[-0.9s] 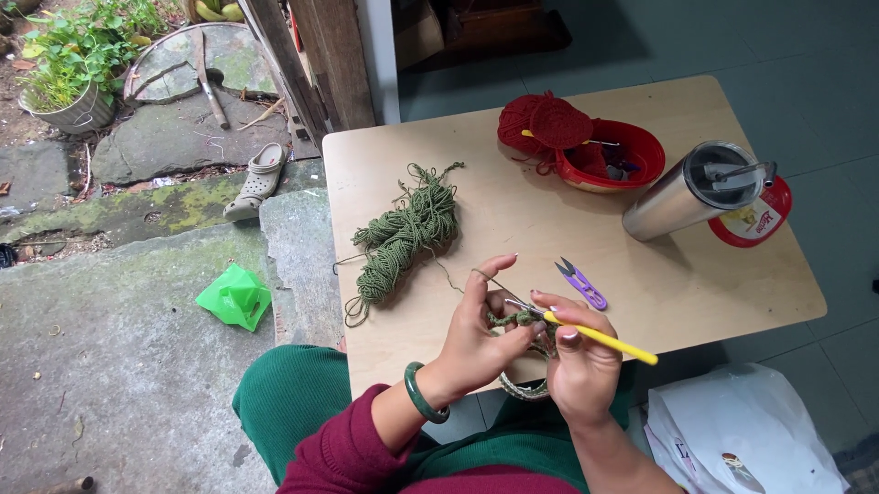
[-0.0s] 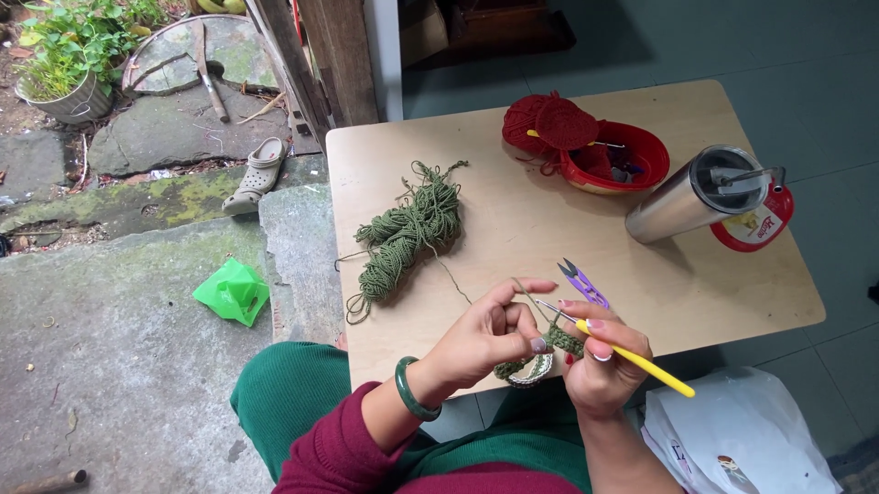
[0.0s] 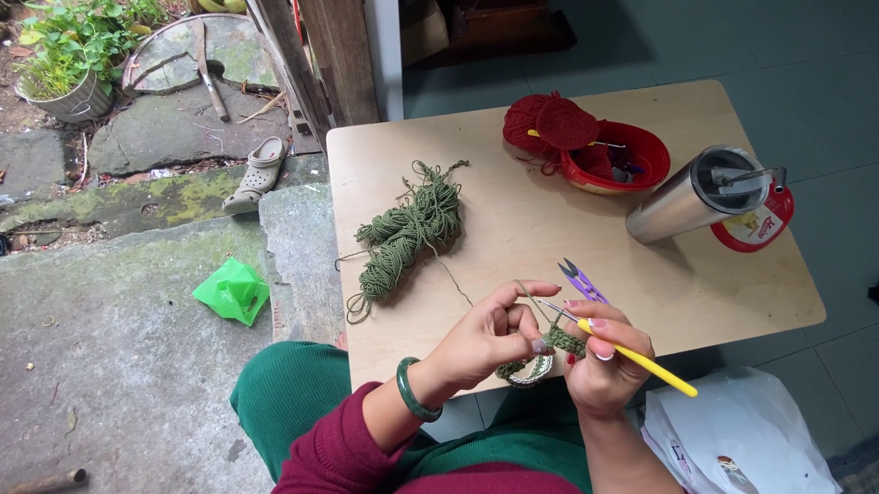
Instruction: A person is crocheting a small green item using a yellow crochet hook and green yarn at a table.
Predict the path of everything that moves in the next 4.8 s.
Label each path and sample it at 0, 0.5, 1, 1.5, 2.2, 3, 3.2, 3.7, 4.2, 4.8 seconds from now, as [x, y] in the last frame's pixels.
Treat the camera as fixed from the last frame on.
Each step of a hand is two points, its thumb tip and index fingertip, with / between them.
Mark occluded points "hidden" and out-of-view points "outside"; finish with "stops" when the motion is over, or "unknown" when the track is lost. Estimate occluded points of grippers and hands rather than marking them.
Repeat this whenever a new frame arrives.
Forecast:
yellow crochet hook: [617, 349] [609, 342] [617, 358] [594, 346] [611, 326] [600, 316] [611, 328] [600, 333] [603, 337] [617, 353]
left hand: [540, 344]/[551, 286] [546, 341]/[548, 288] [554, 352]/[561, 311] [544, 341]/[505, 257] [481, 276]/[493, 243] [512, 333]/[532, 297] [511, 319]/[524, 293] [488, 314]/[520, 276] [530, 341]/[539, 274] [519, 332]/[534, 274]
right hand: [599, 345]/[597, 330] [592, 341]/[584, 331] [594, 342]/[592, 342] [579, 348]/[568, 334] [595, 325]/[588, 321] [591, 319]/[576, 317] [594, 324]/[585, 318] [588, 337]/[576, 326] [585, 341]/[574, 331] [597, 355]/[592, 341]

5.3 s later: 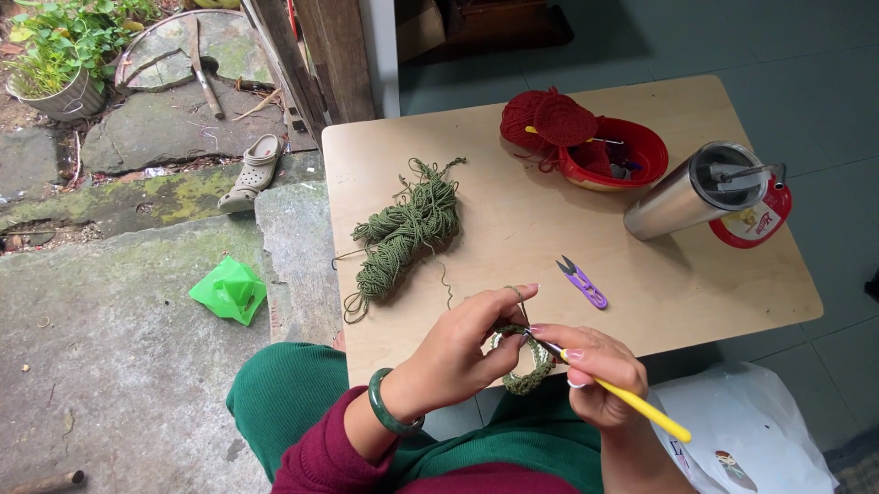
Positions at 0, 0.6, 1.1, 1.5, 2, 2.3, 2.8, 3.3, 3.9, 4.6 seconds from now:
yellow crochet hook: [607, 386] [586, 403] [581, 390] [619, 377] [630, 347] [601, 369] [590, 385] [605, 371] [617, 344] [618, 355]
small green crochet piece: [523, 358] [520, 352] [534, 354] [521, 343] [528, 353] [522, 352] [534, 348] [512, 344] [509, 352] [511, 352]
left hand: [514, 336]/[534, 291] [528, 338]/[527, 278] [542, 342]/[539, 284] [525, 334]/[535, 279] [523, 333]/[540, 285] [531, 342]/[548, 289] [549, 350]/[558, 299] [529, 338]/[539, 286] [527, 348]/[552, 307] [517, 341]/[548, 303]
right hand: [574, 376]/[575, 362] [560, 391]/[569, 375] [559, 372]/[568, 365] [598, 374]/[597, 358] [622, 350]/[607, 337] [582, 368]/[576, 350] [566, 375]/[569, 373] [582, 365]/[579, 357] [599, 346]/[591, 337] [598, 351]/[591, 346]

